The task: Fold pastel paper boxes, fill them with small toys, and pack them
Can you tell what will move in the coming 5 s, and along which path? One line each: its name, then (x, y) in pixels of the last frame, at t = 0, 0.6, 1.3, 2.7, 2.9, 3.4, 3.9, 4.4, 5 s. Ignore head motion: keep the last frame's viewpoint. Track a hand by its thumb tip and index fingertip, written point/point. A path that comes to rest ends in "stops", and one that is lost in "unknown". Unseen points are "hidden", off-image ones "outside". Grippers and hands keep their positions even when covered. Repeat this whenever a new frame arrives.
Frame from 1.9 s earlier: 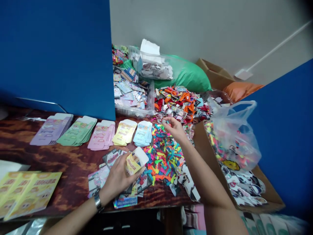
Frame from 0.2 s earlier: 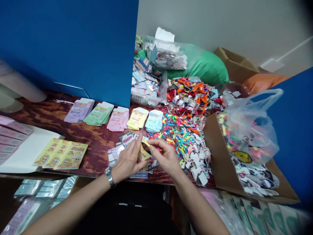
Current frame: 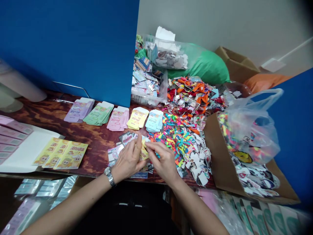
yellow paper box: (144, 150) (140, 150) (77, 151) (81, 159) stops
yellow paper box: hidden hidden (135, 120) (138, 135) (140, 138) (137, 141) (135, 142) (127, 147) (131, 141)
pale blue printed card: hidden hidden hidden hidden hidden hidden hidden (139, 144) (157, 132)
left hand: (146, 156)/(141, 135) (140, 158)/(138, 135) (93, 156)/(87, 139) (140, 142)/(133, 124) (141, 146)/(140, 132) (140, 147)/(134, 126) (137, 146)/(133, 124) (136, 154)/(127, 129) (131, 149)/(128, 132)
right hand: (150, 149)/(143, 144) (145, 154)/(146, 138) (137, 126)/(138, 113) (141, 142)/(138, 134) (149, 137)/(145, 129) (143, 140)/(137, 137) (139, 146)/(138, 133) (140, 145)/(140, 134) (168, 135)/(170, 127)

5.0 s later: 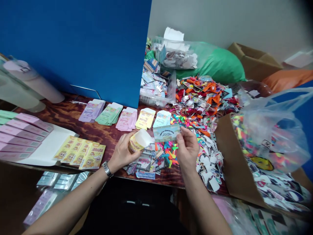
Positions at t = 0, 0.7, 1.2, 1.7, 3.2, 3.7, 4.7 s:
yellow paper box: (139, 142) (148, 148) (151, 148) (152, 150) (155, 146) (156, 145) (154, 140)
pale blue printed card: (166, 133) (149, 145) (152, 146) (154, 148) hidden hidden hidden
left hand: (140, 149)/(137, 132) (149, 155)/(146, 138) (152, 155)/(149, 138) (153, 158)/(150, 140) (153, 154)/(151, 135) (154, 153)/(153, 135) (155, 148)/(150, 131)
right hand: (178, 136)/(179, 128) (195, 142)/(192, 137) (203, 150)/(204, 152) (183, 141)/(183, 137) (181, 111)/(181, 111) (177, 112)/(179, 110) (172, 131)/(166, 129)

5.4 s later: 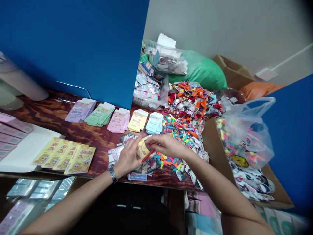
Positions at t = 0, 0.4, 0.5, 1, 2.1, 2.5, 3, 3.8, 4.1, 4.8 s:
yellow paper box: (143, 148) (144, 147) (144, 146) (144, 145) (141, 150) (125, 155) (89, 155) (88, 163) stops
yellow paper box: hidden hidden hidden hidden hidden hidden (136, 121) (136, 138) (138, 138) (137, 145)
thin red stick toy: (148, 156) (149, 141) (149, 142) hidden hidden hidden hidden hidden hidden hidden
left hand: (147, 155)/(142, 137) (147, 155)/(142, 137) (147, 155)/(141, 137) (147, 154)/(141, 134) (143, 156)/(137, 134) (126, 163)/(123, 138) (96, 160)/(99, 142) (142, 144)/(133, 126) (139, 146)/(132, 127) (138, 152)/(135, 132)
right hand: (152, 146)/(146, 146) (156, 141)/(150, 138) (158, 141)/(153, 139) (151, 147)/(144, 145) (146, 149)/(140, 143) (129, 158)/(126, 144) (137, 125)/(138, 112) (140, 138)/(136, 132) (143, 146)/(141, 139) (142, 143)/(139, 140)

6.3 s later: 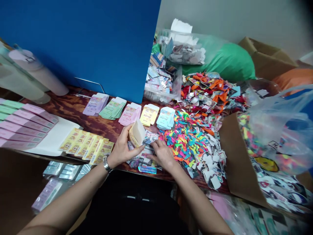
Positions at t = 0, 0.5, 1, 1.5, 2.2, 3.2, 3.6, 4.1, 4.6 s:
yellow paper box: (136, 134) (144, 140) (149, 142) (153, 145) (152, 146) (156, 149) (155, 148) (156, 151) (156, 151)
dark printed card: (151, 140) (171, 132) (152, 141) (154, 144) (152, 144) (157, 148) (156, 147) (157, 149) (158, 150)
left hand: (142, 145)/(134, 125) (146, 148)/(140, 133) (150, 149)/(146, 134) (152, 152)/(150, 135) (153, 153)/(150, 136) (156, 156)/(154, 138) (155, 156)/(153, 138) (156, 157)/(154, 140) (157, 158)/(155, 140)
right hand: (149, 155)/(151, 147) (184, 135)/(186, 130) (162, 147)/(159, 142) (188, 142)/(190, 138) (200, 142)/(200, 139) (216, 146)/(212, 144) (215, 147)/(212, 145) (202, 151)/(203, 145) (208, 146)/(205, 141)

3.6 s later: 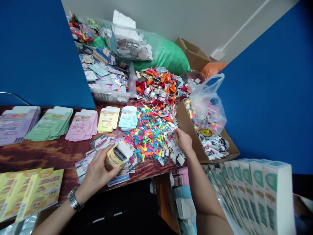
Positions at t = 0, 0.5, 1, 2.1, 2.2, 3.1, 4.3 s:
yellow paper box: (119, 155) (120, 157) (121, 157) (130, 148) (130, 147) (130, 150) (120, 139)
dark printed card: (120, 153) (121, 155) (122, 155) (131, 146) (132, 146) hidden hidden
small wrapped trinket: hidden hidden (170, 132) (149, 134) (141, 140) hidden hidden
left hand: (121, 163)/(114, 145) (122, 164)/(116, 146) (124, 165)/(117, 147) (129, 156)/(124, 140) (129, 155)/(124, 139) (127, 157)/(122, 140) (121, 146)/(115, 129)
right hand: (174, 132)/(172, 131) (166, 139)/(167, 133) (168, 134)/(166, 130) (152, 135)/(154, 135) (146, 141)/(147, 142) (150, 123)/(149, 120) (137, 133)/(135, 135)

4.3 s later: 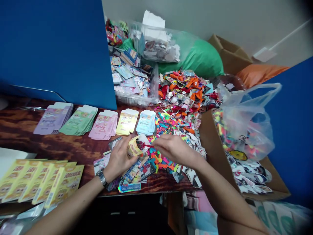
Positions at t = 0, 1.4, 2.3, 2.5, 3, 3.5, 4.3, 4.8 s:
yellow paper box: (137, 146) (140, 148) (132, 153) (133, 159) (128, 167) (124, 168) (78, 186) (57, 182)
row of yellow boxes: (22, 180) (22, 180) (22, 180) (22, 180) (22, 180) (22, 180) (40, 178) (31, 180)
left hand: (137, 153)/(133, 135) (138, 155)/(134, 136) (136, 160)/(128, 139) (137, 166)/(129, 144) (133, 172)/(126, 149) (129, 172)/(118, 151) (25, 179)/outside outside
right hand: (156, 146)/(153, 147) (163, 117)/(166, 114) (140, 154)/(134, 148) (143, 161)/(137, 158) (137, 167)/(132, 163) (130, 175)/(126, 163) (84, 188)/(86, 166) (65, 185)/(63, 166)

